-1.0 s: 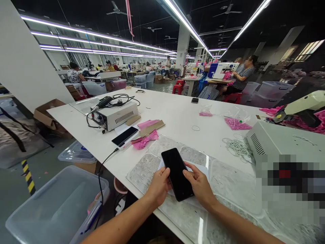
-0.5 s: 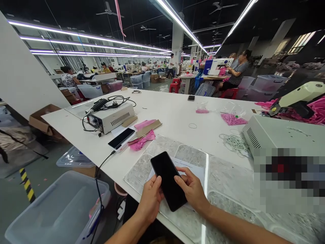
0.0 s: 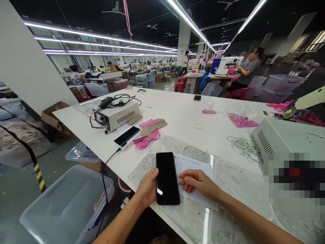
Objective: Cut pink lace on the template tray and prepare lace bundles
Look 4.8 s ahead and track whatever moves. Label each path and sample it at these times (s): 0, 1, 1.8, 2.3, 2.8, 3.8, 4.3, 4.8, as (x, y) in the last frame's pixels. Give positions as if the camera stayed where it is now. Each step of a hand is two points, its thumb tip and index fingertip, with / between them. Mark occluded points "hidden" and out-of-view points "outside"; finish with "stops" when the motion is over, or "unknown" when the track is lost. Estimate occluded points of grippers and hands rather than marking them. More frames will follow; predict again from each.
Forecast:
black smartphone: (167, 178) (166, 181) (165, 179) (151, 182) (152, 201) (174, 181) (175, 174) (176, 174)
left hand: (159, 168)/(162, 169) (160, 170)/(166, 168) (159, 169)/(164, 169) (149, 166)/(153, 171) (148, 178)/(156, 181) (165, 167)/(171, 170) (170, 163)/(175, 165) (169, 164)/(175, 166)
right hand: (183, 178)/(180, 180) (174, 176)/(171, 165) (173, 165)/(172, 161) (189, 188)/(181, 185) (188, 190)/(181, 188) (192, 186)/(184, 183) (188, 178)/(186, 172) (182, 179)/(182, 178)

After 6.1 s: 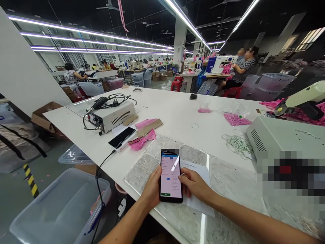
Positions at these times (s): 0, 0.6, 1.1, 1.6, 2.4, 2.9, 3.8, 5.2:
black smartphone: (171, 176) (170, 176) (171, 176) (170, 176) (167, 173) (168, 175) (188, 138) (186, 140)
white paper sheet with QR codes: (193, 186) (193, 186) (193, 186) (193, 186) (193, 186) (193, 186) (193, 186) (173, 187)
left hand: (164, 165)/(169, 165) (164, 166)/(169, 165) (163, 166)/(170, 165) (162, 166)/(169, 166) (157, 166)/(163, 163) (156, 165)/(163, 165) (186, 130)/(184, 129) (150, 184)/(151, 172)
right hand: (178, 176)/(177, 179) (181, 175)/(179, 180) (179, 173)/(179, 179) (181, 182)/(176, 178) (170, 191)/(171, 166) (186, 194)/(177, 173) (186, 199)/(177, 192) (200, 176)/(198, 165)

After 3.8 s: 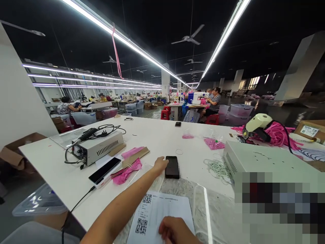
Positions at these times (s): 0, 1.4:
white paper sheet with QR codes: (160, 218) (148, 223)
left hand: (170, 158)/(169, 157) (129, 228)/(133, 212)
right hand: outside/(161, 238) (185, 211)/(184, 198)

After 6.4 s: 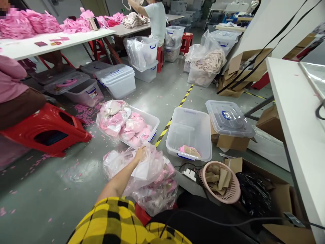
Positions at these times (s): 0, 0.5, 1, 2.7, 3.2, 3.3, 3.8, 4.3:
white paper sheet with QR codes: hidden (137, 159) (137, 159) hidden hidden hidden (154, 167) (154, 167)
clear plastic bag of pink lace: (145, 171) (146, 170) (146, 169) hidden hidden hidden (144, 178) (160, 180)

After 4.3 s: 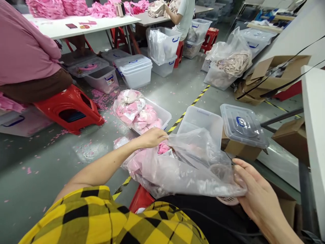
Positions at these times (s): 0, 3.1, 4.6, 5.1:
clear plastic bag of pink lace: (175, 166) hidden (157, 175) (156, 164)
right hand: (231, 166)/(230, 161) (188, 177)/(183, 157) (182, 172)/(182, 173) unknown

